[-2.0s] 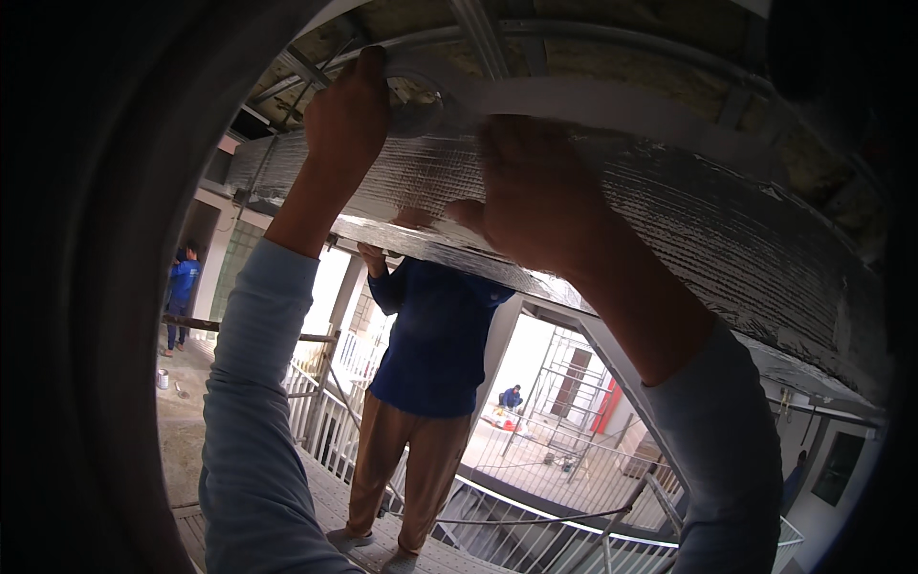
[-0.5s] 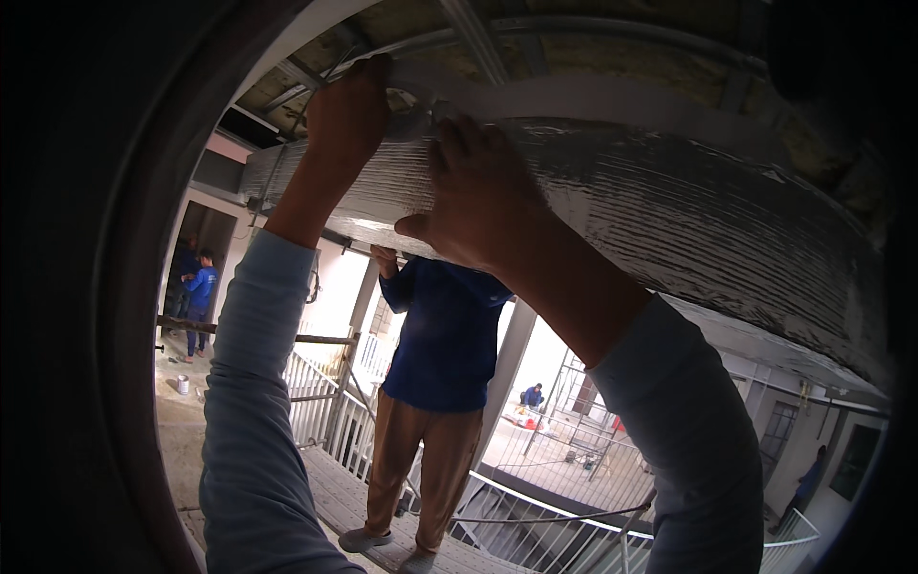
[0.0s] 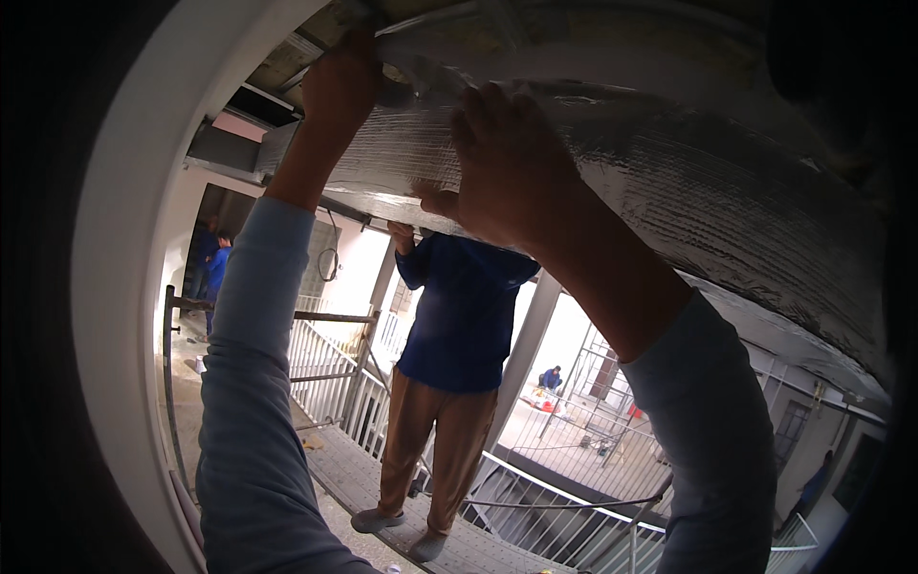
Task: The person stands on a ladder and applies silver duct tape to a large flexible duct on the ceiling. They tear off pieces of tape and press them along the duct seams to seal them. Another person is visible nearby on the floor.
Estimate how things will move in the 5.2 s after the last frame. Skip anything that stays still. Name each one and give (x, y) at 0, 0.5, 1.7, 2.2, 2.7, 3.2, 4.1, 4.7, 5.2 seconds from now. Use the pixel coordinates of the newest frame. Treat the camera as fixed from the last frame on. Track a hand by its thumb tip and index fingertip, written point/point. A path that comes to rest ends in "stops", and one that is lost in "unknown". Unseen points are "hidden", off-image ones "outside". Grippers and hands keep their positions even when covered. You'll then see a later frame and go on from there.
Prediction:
roll of silver foil tape: (393, 83) (364, 84) (345, 108) stops
white tape backing paper strip: (588, 66) (548, 35) (518, 51) (550, 67) (545, 80) (536, 60) outside hidden hidden
left hand: (375, 51)/(377, 23) (347, 68)/(344, 39) (314, 91)/(321, 64) (314, 94)/(319, 71) (315, 95)/(319, 72) (317, 97)/(318, 72) (318, 88)/(322, 74) (324, 88)/(321, 69) (349, 101)/(315, 72)
right hand: (426, 188)/(471, 116) (431, 187)/(470, 108) (431, 184)/(460, 105) (551, 176)/(594, 101) (670, 219)/(706, 141) (614, 35)/(600, 31) (519, 3)/outside outside/(520, 557) (706, 230)/(736, 147)

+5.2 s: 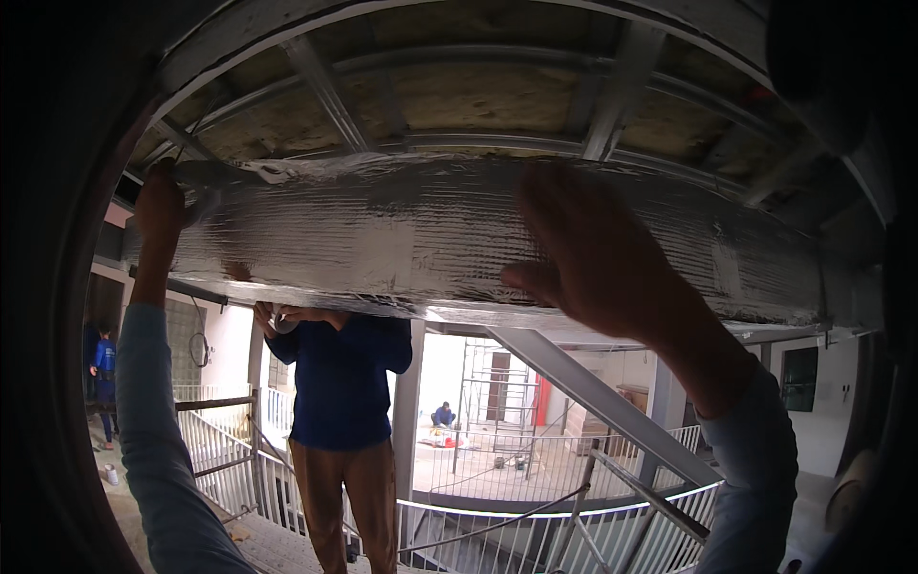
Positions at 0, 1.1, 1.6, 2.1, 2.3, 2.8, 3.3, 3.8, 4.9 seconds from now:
left hand: (198, 186)/(169, 157) (177, 188)/(161, 165) unknown
right hand: (509, 265)/(531, 185) (699, 221)/(714, 213) (747, 222)/(758, 217) (783, 247)/(780, 228) (770, 220)/(768, 198) (485, 204)/(478, 159) (411, 184)/(410, 154) (365, 226)/(366, 178) (354, 497)/(346, 461)

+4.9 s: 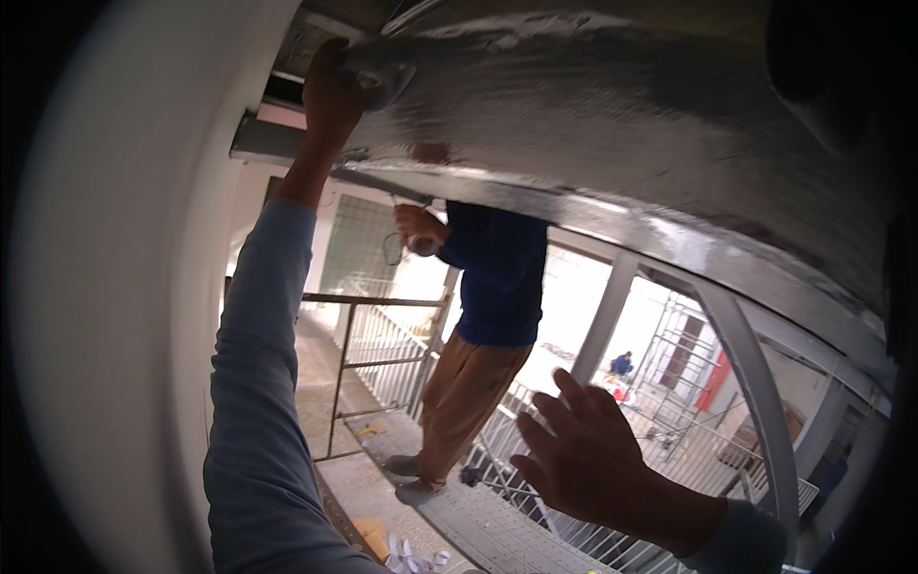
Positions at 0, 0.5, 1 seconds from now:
left hand: (347, 72)/(352, 41) (352, 49)/(365, 19) (366, 32)/(379, 5)
right hand: (517, 463)/(528, 417) (497, 315)/(511, 283) (501, 310)/(514, 283)

